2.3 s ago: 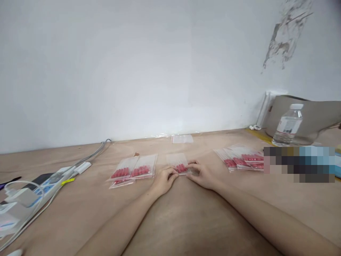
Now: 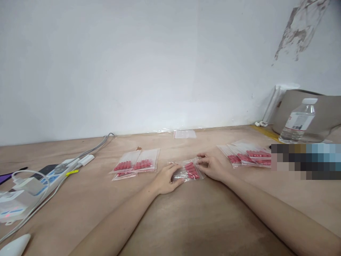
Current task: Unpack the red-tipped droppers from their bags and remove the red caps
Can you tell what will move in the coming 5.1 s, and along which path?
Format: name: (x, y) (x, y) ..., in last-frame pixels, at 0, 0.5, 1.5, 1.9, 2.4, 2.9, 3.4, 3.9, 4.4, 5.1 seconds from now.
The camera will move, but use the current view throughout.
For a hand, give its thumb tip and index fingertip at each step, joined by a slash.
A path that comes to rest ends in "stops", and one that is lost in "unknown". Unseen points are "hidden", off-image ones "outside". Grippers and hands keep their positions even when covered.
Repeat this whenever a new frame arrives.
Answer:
clear zip bag: (186, 171) (183, 171) (180, 169) (180, 169) (177, 165) (175, 163) (176, 162) (176, 166) (173, 168) (176, 168)
bunch of red-tipped droppers: hidden hidden hidden (188, 168) (217, 144) (200, 153) stops
left hand: (184, 179)/(185, 167) (178, 176)/(180, 168) (175, 173)/(177, 165) (175, 173)/(176, 166) (173, 172)/(173, 166) (171, 170)/(170, 166) (171, 169)/(171, 166) (174, 174)/(174, 166) (173, 170)/(175, 164) (175, 174)/(174, 161)
right hand: (198, 165)/(195, 166) (193, 170)/(187, 167) (189, 170)/(184, 167) (186, 169)/(186, 168) (214, 146)/(215, 143) (198, 158)/(196, 157) (200, 156)/(198, 157) (193, 165)/(190, 164) (185, 175)/(181, 173) (184, 168)/(184, 167)

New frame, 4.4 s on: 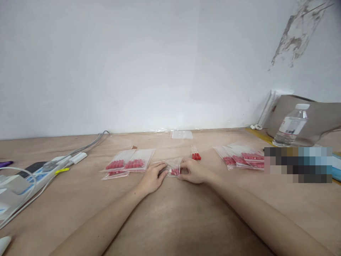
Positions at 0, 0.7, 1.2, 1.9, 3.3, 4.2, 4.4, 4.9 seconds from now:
clear zip bag: (168, 169) (171, 168) (174, 168) (179, 172) (142, 144) (135, 154) stops
clear zip bag: (139, 160) (139, 160) (139, 160) (139, 160) (139, 160) (161, 156) (168, 161) (168, 159)
bunch of red-tipped droppers: (174, 171) (178, 167) (191, 156) stops
left hand: (168, 171)/(170, 164) (169, 174)/(169, 161) (168, 177)/(171, 165) (178, 184)/(183, 172) (139, 149)/(133, 139) (165, 163)/(167, 164) (173, 173)/(172, 166) (170, 168)/(170, 171)
right hand: (180, 176)/(176, 173) (179, 169)/(179, 167) (195, 152)/(196, 150) (188, 160)/(187, 160) (193, 177)/(185, 167) (193, 176)/(187, 169) (193, 175)/(187, 169) (186, 173)/(179, 170)

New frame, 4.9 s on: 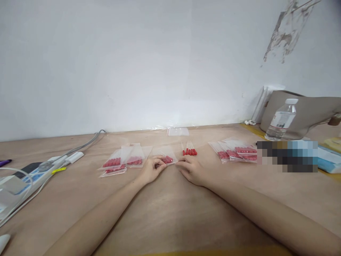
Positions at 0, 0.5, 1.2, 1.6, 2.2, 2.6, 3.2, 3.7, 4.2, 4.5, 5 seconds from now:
clear zip bag: (164, 156) (164, 156) (164, 156) (165, 158) (169, 170) (166, 169) (165, 167) (167, 165) (164, 167) stops
bunch of red-tipped droppers: hidden hidden hidden hidden hidden hidden hidden (173, 161) (186, 145) (183, 144) (178, 150)
left hand: (166, 165)/(167, 168) (167, 168)/(165, 168) (167, 163)/(168, 166) (162, 159)/(164, 162) (169, 176)/(171, 165) (166, 175)/(168, 162) (165, 173)/(166, 162) (164, 171)/(164, 162) (160, 167)/(158, 174) (160, 169)/(160, 170) (165, 160)/(166, 155)
right hand: (182, 169)/(175, 166) (175, 164)/(170, 166) (171, 164)/(169, 167) (171, 168)/(170, 172) (179, 164)/(179, 168) (174, 168)/(173, 165) (171, 166)/(170, 163) (173, 159)/(172, 159) (191, 140)/(191, 140) (185, 142)/(181, 142) (178, 156)/(177, 154)

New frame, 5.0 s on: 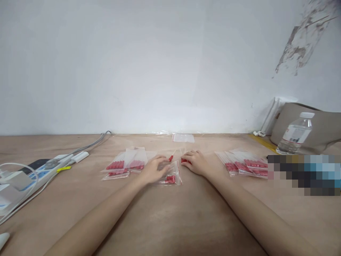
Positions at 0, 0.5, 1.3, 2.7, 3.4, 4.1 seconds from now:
clear zip bag: (168, 176) (168, 176) (168, 174) (169, 173) (167, 174) (161, 179)
bunch of red-tipped droppers: (169, 180) (169, 180) (169, 180) (181, 167) (190, 154) (188, 155)
left hand: (169, 166)/(171, 161) (170, 158)/(171, 152) (167, 171)/(170, 165) (165, 180)/(170, 167) (167, 180)/(174, 172) (159, 173)/(158, 168)
right hand: (183, 163)/(182, 161) (189, 161)/(187, 161) (182, 169)/(179, 169) (184, 167)/(182, 165) (189, 156)/(188, 157) (175, 182)/(169, 176)

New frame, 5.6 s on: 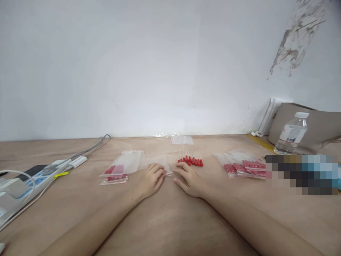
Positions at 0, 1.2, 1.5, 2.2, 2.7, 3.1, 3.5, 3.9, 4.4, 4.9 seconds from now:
clear zip bag: (158, 166) (160, 167) (161, 168) (165, 186) (163, 184) (164, 183) (164, 183) (164, 180) stops
bunch of red-tipped droppers: hidden hidden hidden hidden hidden hidden hidden (169, 177) (196, 147) (194, 156)
left hand: (164, 175)/(167, 175) (167, 176)/(167, 179) (166, 173)/(166, 178) (165, 190)/(170, 175) (167, 193)/(169, 173) (166, 191)/(167, 174) (165, 191)/(166, 172) (165, 189)/(166, 171) (164, 185)/(164, 170) (164, 185)/(165, 171)
right hand: (177, 180)/(173, 172) (172, 175)/(170, 177) (171, 177)/(171, 180) (176, 177)/(176, 178) (173, 183)/(170, 179) (174, 180)/(169, 177) (173, 177)/(169, 179) (174, 177)/(169, 175) (202, 144)/(200, 144) (195, 159)/(192, 157)

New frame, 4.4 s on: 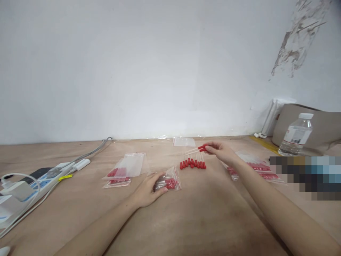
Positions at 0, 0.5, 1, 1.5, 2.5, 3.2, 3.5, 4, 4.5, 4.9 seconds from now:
clear zip bag: (167, 181) (168, 182) (166, 181) (165, 182) (167, 180) (162, 187) (155, 189) (136, 162) (134, 164) (134, 164)
clear zip bag: (118, 171) (118, 171) (118, 171) (118, 171) (118, 171) (118, 171) (118, 171) (116, 172) (115, 173) (114, 146)
bunch of red-tipped droppers: (199, 149) (196, 158) stops
bunch of red-tipped droppers: (169, 183) (169, 183) (169, 183) (169, 183) (195, 153) (176, 163) stops
left hand: (166, 189)/(167, 173) (167, 188)/(168, 174) (167, 189)/(169, 172) (167, 188)/(168, 172) (167, 189)/(166, 173) (154, 178)/(153, 175) (151, 179)/(149, 180) (131, 159)/(129, 156) (120, 166)/(117, 169) (111, 147)/(103, 142)
right hand: (205, 146)/(202, 147) (198, 162)/(195, 159) (176, 180)/(174, 182) (171, 190)/(168, 186) (198, 151)/(198, 150) (173, 170)/(175, 166) (171, 167)/(173, 164) (173, 171)/(175, 167) (180, 176)/(179, 176) (182, 177)/(179, 176)

